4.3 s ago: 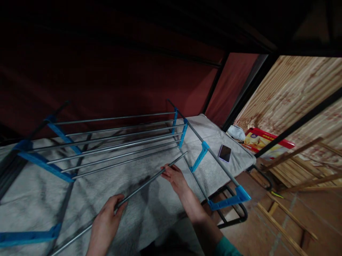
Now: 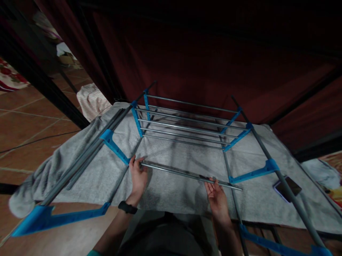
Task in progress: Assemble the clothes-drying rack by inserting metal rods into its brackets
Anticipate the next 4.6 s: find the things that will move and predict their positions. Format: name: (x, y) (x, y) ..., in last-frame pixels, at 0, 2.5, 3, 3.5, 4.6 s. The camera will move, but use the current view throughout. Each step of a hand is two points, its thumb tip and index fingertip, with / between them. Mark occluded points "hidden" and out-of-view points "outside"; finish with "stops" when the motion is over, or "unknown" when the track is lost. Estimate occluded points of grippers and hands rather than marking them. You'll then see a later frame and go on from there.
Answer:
grey metal rod: (184, 173) (175, 172) (174, 172) (173, 172) (176, 172)

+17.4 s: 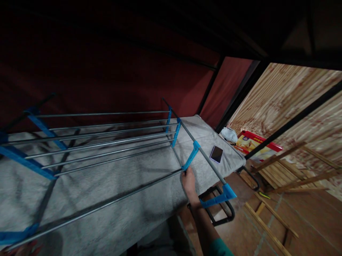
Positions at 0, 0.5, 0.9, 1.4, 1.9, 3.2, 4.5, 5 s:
grey metal rod: hidden hidden hidden (127, 197) (126, 198) (132, 196) stops
right hand: (184, 174)/(183, 167) (184, 172)/(182, 167) (182, 178)/(180, 175) (111, 209)/(101, 205) (97, 213)/(77, 220) (102, 211)/(86, 214) (97, 213)/(87, 214) (93, 215)/(85, 217)

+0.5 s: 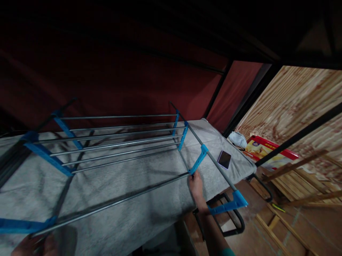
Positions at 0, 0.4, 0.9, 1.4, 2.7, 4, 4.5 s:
right hand: (191, 176)/(189, 171) (189, 182)/(187, 179) (120, 207)/(111, 203) (108, 210)/(89, 215) (112, 209)/(97, 211) (107, 211)/(98, 211) (104, 212)/(97, 214)

